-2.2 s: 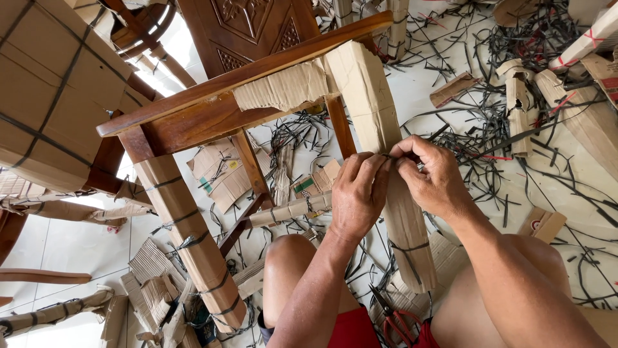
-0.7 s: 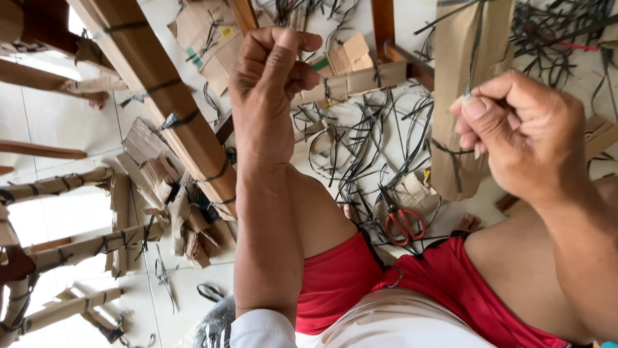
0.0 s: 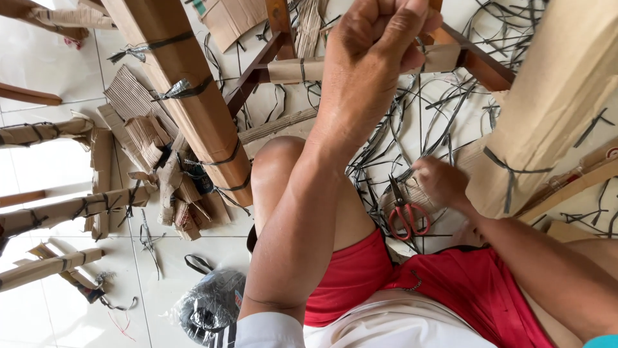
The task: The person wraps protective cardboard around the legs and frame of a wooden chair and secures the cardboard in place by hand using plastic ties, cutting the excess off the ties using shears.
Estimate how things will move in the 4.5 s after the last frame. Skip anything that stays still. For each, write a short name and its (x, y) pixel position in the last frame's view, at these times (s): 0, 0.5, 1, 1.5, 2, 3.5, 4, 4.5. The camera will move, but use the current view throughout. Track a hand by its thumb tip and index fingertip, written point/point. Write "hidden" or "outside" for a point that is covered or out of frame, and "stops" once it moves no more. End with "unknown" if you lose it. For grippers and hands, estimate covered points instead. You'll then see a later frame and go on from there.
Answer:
red-handled shears: (405, 213) (405, 213) (405, 213) (405, 213) (405, 213) (383, 204) (441, 216) (617, 179)
black plastic tie: (594, 45) (571, 33) (549, 22) outside outside outside outside outside
left hand: outside/(429, 20) (400, 15)/(413, 29) outside/(414, 17) outside (580, 173)/outside outside outside outside
right hand: (421, 167)/(414, 168) (439, 130)/(441, 119) (477, 113)/(476, 114) outside outside (395, 206)/(398, 198) (430, 208)/(445, 198) (585, 209)/(603, 166)

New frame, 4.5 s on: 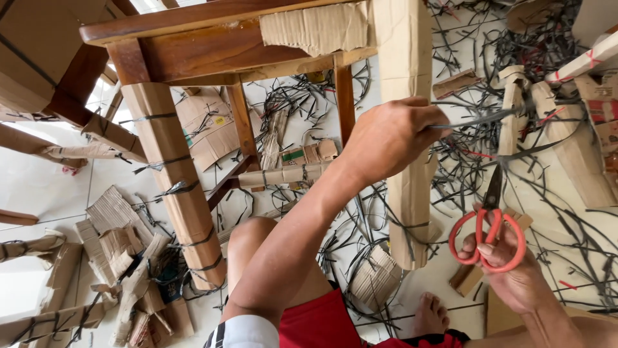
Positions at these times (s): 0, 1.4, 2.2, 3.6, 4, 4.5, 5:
red-handled shears: (489, 224) (450, 188) (463, 228) (443, 244) (434, 270) (454, 266) (454, 266)
black plastic tie: (439, 127) (426, 143) (417, 138) (451, 131) stops
black plastic tie: (483, 118) (412, 90) (404, 113) (379, 78) (393, 108) (424, 88) (451, 83)
cardboard wrap with torn flap: (406, 92) (406, 92) (406, 92) (406, 92) (406, 92) (435, 97) (434, 124)
left hand: (451, 129)/(444, 130) (419, 133)/(416, 134) (396, 140)/(383, 157) (395, 99)/(414, 138) (413, 128)/(425, 152) (454, 103)/(446, 140) (461, 71)/(381, 57)
right hand: (483, 249)/(482, 219) (430, 193)/(458, 167) (465, 233)/(438, 219) (439, 232)/(442, 243) (446, 256)/(441, 242) (448, 159)/(459, 106) (458, 136)/(453, 129)

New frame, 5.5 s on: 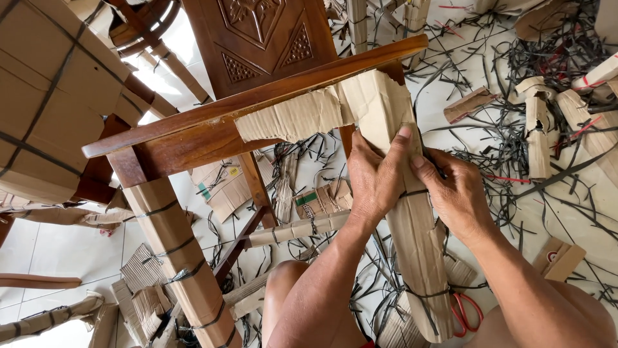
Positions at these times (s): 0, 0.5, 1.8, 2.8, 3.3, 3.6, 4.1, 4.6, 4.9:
left hand: (409, 131)/(380, 136) (393, 116)/(383, 123) (391, 113)/(397, 129) (383, 116)/(390, 119) (385, 115)/(397, 133) (373, 111)/(396, 131) (366, 113)/(392, 126) (372, 119)/(388, 130) (375, 116)/(392, 126)
right hand: (418, 159)/(415, 154) (416, 156)/(410, 151) (420, 151)/(413, 135) stops

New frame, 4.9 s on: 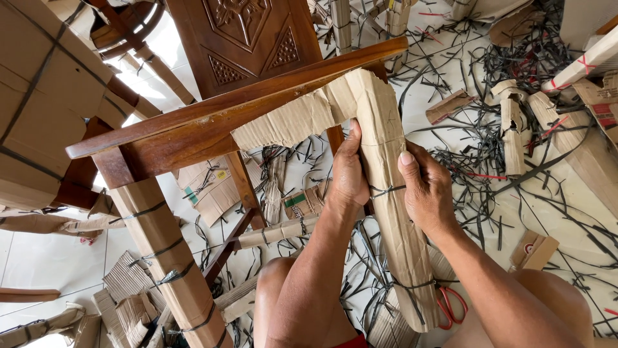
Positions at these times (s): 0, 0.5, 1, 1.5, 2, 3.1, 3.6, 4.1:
black plastic tie: hidden hidden hidden (334, 140) (370, 142) (376, 140) (395, 131) (409, 115)
left hand: (359, 116)/(375, 125) (354, 120)/(369, 125) (362, 127)/(378, 129) (352, 136)/(363, 158) (338, 135)/(334, 161) (327, 130)/(342, 133) (320, 119)/(341, 119) (384, 117)/(393, 104)
right hand: (406, 151)/(394, 137) (409, 156)/(397, 144) (414, 155)/(399, 164) (402, 160)/(394, 166) (419, 154)/(412, 152) (422, 136)/(411, 135) (431, 123)/(417, 127) (436, 110)/(433, 124)

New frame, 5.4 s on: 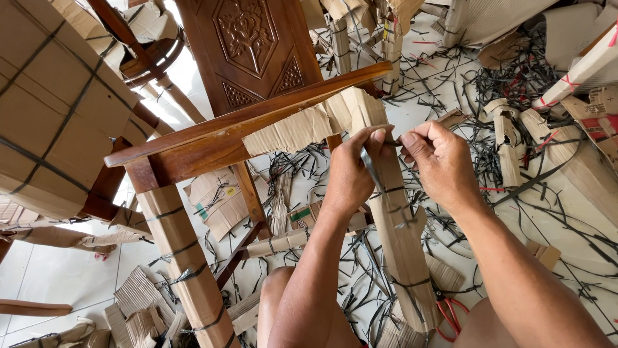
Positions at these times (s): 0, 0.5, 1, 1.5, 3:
black plastic tie: (379, 155) (384, 154) (383, 151) (379, 154) (377, 138)
left hand: (381, 132)/(393, 127) (381, 143)/(394, 135) (376, 147)/(376, 146) (372, 149)/(379, 142) (365, 142)/(362, 143)
right hand: (407, 134)/(406, 141) (392, 150)/(392, 152) (392, 148)/(391, 152) (382, 157)/(384, 157) (392, 143)/(387, 125)

